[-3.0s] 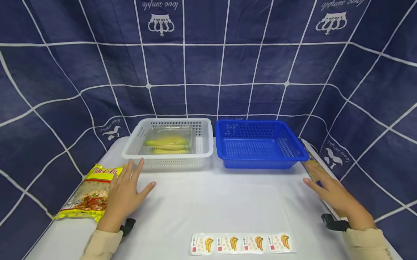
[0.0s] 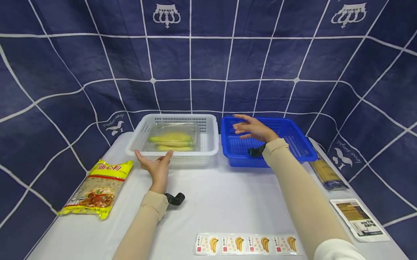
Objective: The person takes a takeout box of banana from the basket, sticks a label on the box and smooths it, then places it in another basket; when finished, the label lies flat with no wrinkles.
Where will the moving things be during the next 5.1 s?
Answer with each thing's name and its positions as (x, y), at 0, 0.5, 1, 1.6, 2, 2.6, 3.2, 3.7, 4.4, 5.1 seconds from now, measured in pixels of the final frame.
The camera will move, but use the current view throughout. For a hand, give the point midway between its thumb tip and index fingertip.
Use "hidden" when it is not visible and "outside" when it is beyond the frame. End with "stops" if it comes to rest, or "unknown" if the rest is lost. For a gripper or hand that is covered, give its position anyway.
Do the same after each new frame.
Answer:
clear plastic box of bananas: (173, 137) (173, 137) (173, 137) (173, 137) (173, 137) (172, 138) (170, 138) (170, 136) (174, 126) (190, 123)
right hand: (233, 121) (220, 121) (208, 122) (194, 125) (191, 129) (189, 131) (185, 128) (185, 126) (193, 115) (214, 114)

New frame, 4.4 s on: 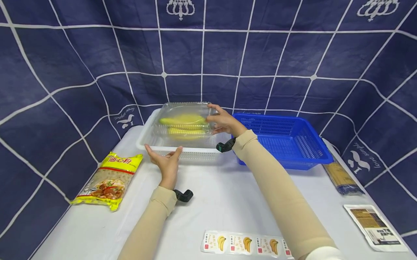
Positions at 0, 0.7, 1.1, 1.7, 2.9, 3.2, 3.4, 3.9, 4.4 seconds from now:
clear plastic box of bananas: (184, 121) (201, 119) (213, 125) (234, 136) (253, 189) (255, 190) (254, 190) (255, 186) (255, 185)
right hand: (203, 111) (225, 111) (240, 117) (267, 130) (287, 186) (286, 187) (284, 186) (284, 182) (285, 181)

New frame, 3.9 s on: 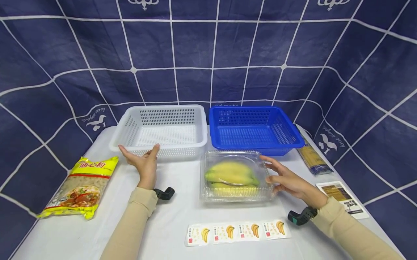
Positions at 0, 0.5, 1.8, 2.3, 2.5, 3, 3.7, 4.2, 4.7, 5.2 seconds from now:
banana label sticker: (200, 234) (200, 234) (200, 234) (200, 234) (200, 234) (203, 233) (212, 227) (221, 226) (236, 219) (246, 221)
left hand: (133, 145) (132, 145) (175, 186) (183, 237) (185, 240) (189, 241) (206, 236) (196, 238) (189, 242) (190, 198)
right hand: (261, 169) (262, 168) (273, 181) (250, 203) (240, 216) (220, 238) (209, 238) (225, 232) (243, 224) (251, 210)

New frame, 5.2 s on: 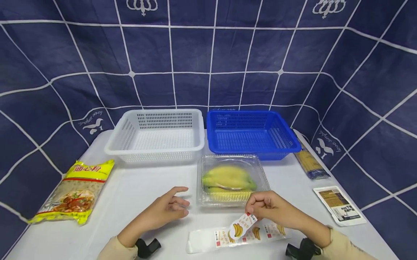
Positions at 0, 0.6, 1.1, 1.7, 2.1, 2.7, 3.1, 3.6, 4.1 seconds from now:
banana label sticker: (242, 226) (248, 188) (247, 173) (233, 171) stops
left hand: (186, 202) (195, 176) (200, 174) stops
right hand: (248, 215) (246, 190) (249, 178) (232, 170) (233, 172) (232, 172) (232, 173) (237, 171) (264, 159)

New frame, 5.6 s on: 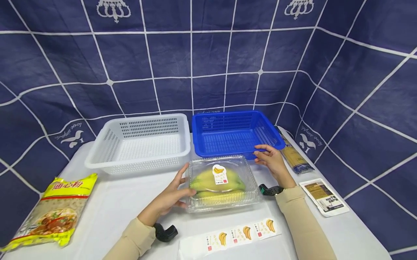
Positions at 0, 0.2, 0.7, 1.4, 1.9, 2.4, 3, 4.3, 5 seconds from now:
clear plastic box of bananas: (220, 183) (220, 183) (219, 185) (217, 184) (218, 172) (222, 153) (232, 132) (237, 130) (237, 132)
banana label sticker: (220, 174) (220, 174) (218, 177) (217, 175) (217, 162) (219, 142) (228, 121) (236, 120) (235, 123)
left hand: (187, 179) (187, 180) (188, 182) (183, 180) (181, 168) (185, 147) (199, 123) (215, 119) (214, 122)

